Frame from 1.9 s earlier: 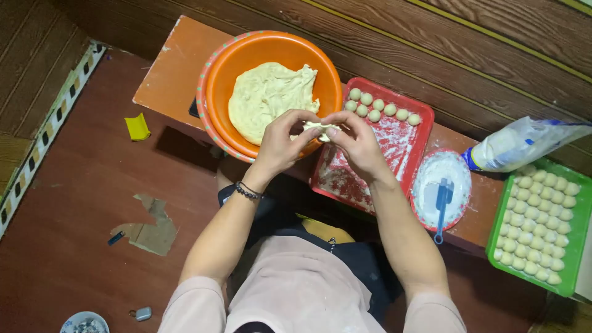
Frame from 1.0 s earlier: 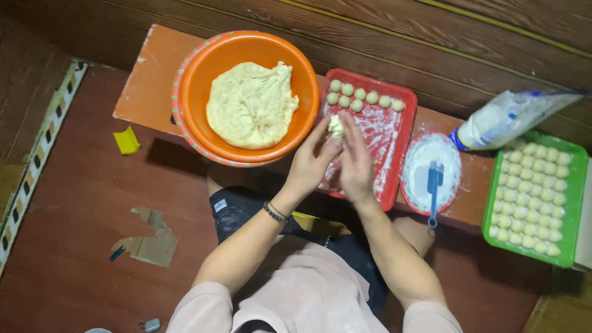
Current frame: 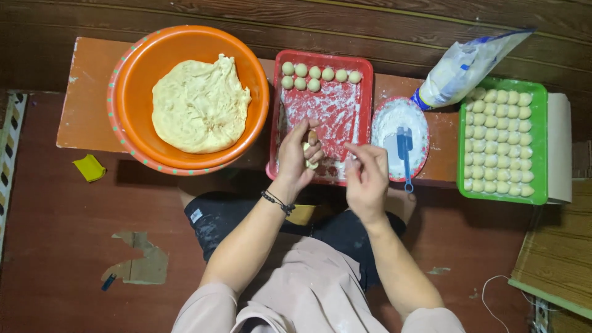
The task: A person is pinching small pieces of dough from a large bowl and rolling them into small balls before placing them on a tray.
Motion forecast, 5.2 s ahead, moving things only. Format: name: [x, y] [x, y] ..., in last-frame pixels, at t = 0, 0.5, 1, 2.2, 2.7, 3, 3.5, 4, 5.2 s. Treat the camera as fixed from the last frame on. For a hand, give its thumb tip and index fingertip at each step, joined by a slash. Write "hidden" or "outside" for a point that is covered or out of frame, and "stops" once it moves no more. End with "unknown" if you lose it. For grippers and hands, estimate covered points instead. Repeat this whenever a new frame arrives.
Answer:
small piece of dough: [310, 155] [318, 152] [319, 160] [313, 150] [324, 148] [330, 142] [328, 145] [327, 152] [321, 148]
left hand: [305, 120]/[318, 122] [320, 130]/[327, 117] [331, 132]/[332, 113] [313, 127]/[319, 114] [321, 128]/[337, 105] [335, 146]/[336, 134] [333, 155]/[332, 140] [320, 146]/[325, 145] [326, 149]/[328, 129]
right hand: [349, 160]/[347, 145] [336, 146]/[348, 128] [346, 157]/[364, 131] [328, 155]/[317, 138] [325, 158]/[330, 142] [346, 140]/[340, 131] [340, 133]/[324, 123] [328, 139]/[321, 128] [321, 157]/[326, 143]

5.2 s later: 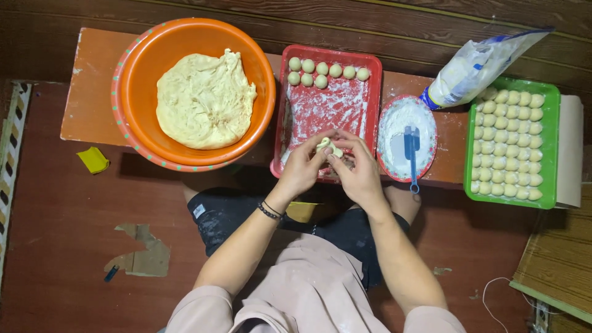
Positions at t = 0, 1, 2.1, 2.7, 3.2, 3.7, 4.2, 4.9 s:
small piece of dough: [328, 147] [329, 151] [333, 148] [354, 155] [349, 168] [316, 171] [333, 176] [317, 176]
left hand: [334, 148]/[337, 128] [324, 152]/[334, 139] [334, 160]/[334, 141] [354, 168]/[360, 140] [343, 189]/[349, 133] [293, 139]/[305, 89] [314, 175]/[327, 119] [293, 141]/[309, 88]
right hand: [328, 156]/[334, 142] [339, 151]/[341, 142] [341, 153]/[343, 140] [385, 131]/[372, 106] [384, 152]/[363, 104] [330, 210]/[328, 140] [356, 181]/[345, 125] [329, 204]/[332, 138]

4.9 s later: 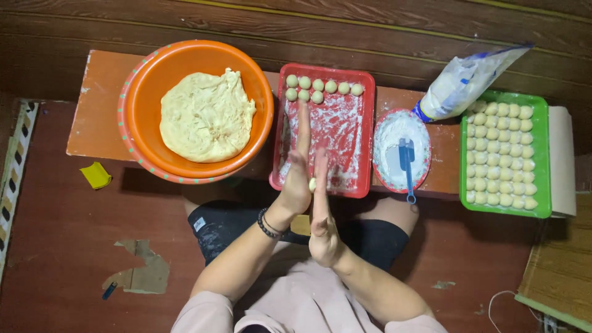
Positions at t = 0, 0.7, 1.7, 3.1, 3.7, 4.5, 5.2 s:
small piece of dough: [313, 184] [328, 164] [326, 172] [327, 168] [332, 174] [328, 166] [329, 162]
left hand: [289, 151]/[304, 103] [328, 163]/[324, 151] [323, 163]/[325, 164] [326, 166]/[328, 158] [328, 177]/[328, 163] [319, 164]/[319, 153] [325, 169]/[323, 160]
right hand: [323, 210]/[326, 149] [335, 155]/[330, 143] [331, 161]/[325, 149] [331, 174]/[332, 163] [339, 175]/[338, 165] [335, 173]/[341, 157] [333, 167]/[340, 156]

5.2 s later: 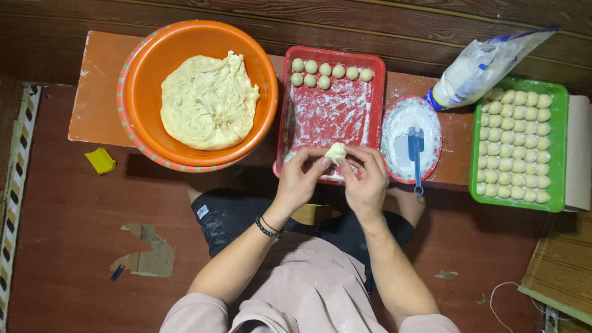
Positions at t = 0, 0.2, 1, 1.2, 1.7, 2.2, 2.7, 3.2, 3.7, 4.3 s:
small piece of dough: [336, 153] [336, 156] [330, 159] [329, 161] [321, 158] [325, 163] [325, 163] [339, 161] [327, 172] [319, 167]
left hand: [331, 160]/[330, 151] [331, 163]/[328, 152] [331, 156]/[334, 145] [330, 155]/[335, 143] [325, 150]/[330, 139] [334, 159]/[339, 142] [331, 159]/[340, 140] [333, 160]/[348, 142] [300, 131]/[340, 118] [284, 131]/[325, 111]
right hand: [340, 158]/[348, 147] [344, 158]/[346, 150] [337, 168]/[336, 153] [335, 166]/[338, 153] [340, 167]/[341, 149] [339, 166]/[346, 158] [343, 166]/[350, 150] [340, 167]/[345, 154] [334, 173]/[347, 128] [309, 178]/[317, 155]

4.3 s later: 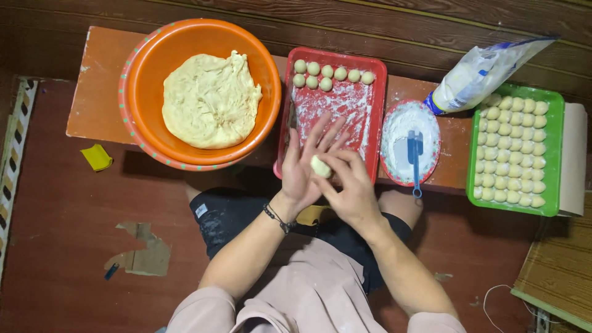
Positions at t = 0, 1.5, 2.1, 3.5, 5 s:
left hand: [287, 129]/[327, 111] [319, 136]/[341, 133] [314, 138]/[327, 121] [306, 142]/[315, 130] [300, 174]/[353, 136]
right hand: [311, 177]/[319, 154] [317, 180]/[320, 155] [319, 158]/[327, 151] [316, 162]/[328, 147] [281, 222]/[289, 155]

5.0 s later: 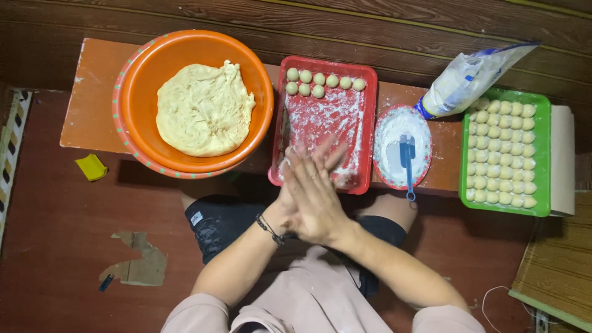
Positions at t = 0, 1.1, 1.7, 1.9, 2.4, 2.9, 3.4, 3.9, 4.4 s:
left hand: [293, 180]/[345, 141] [311, 149]/[337, 132] [303, 159]/[321, 122] [310, 172]/[322, 122] [324, 183]/[331, 165] [299, 163]/[342, 150] [329, 173]/[341, 172] [313, 139]/[333, 134] [319, 142]/[347, 136]
right hand: [275, 228]/[281, 161] [284, 211]/[295, 145] [281, 219]/[288, 156] [305, 183]/[312, 135] [315, 168]/[318, 128] [316, 169]/[315, 132] [332, 153]/[338, 109] [355, 150]/[350, 148] [328, 165]/[332, 158]

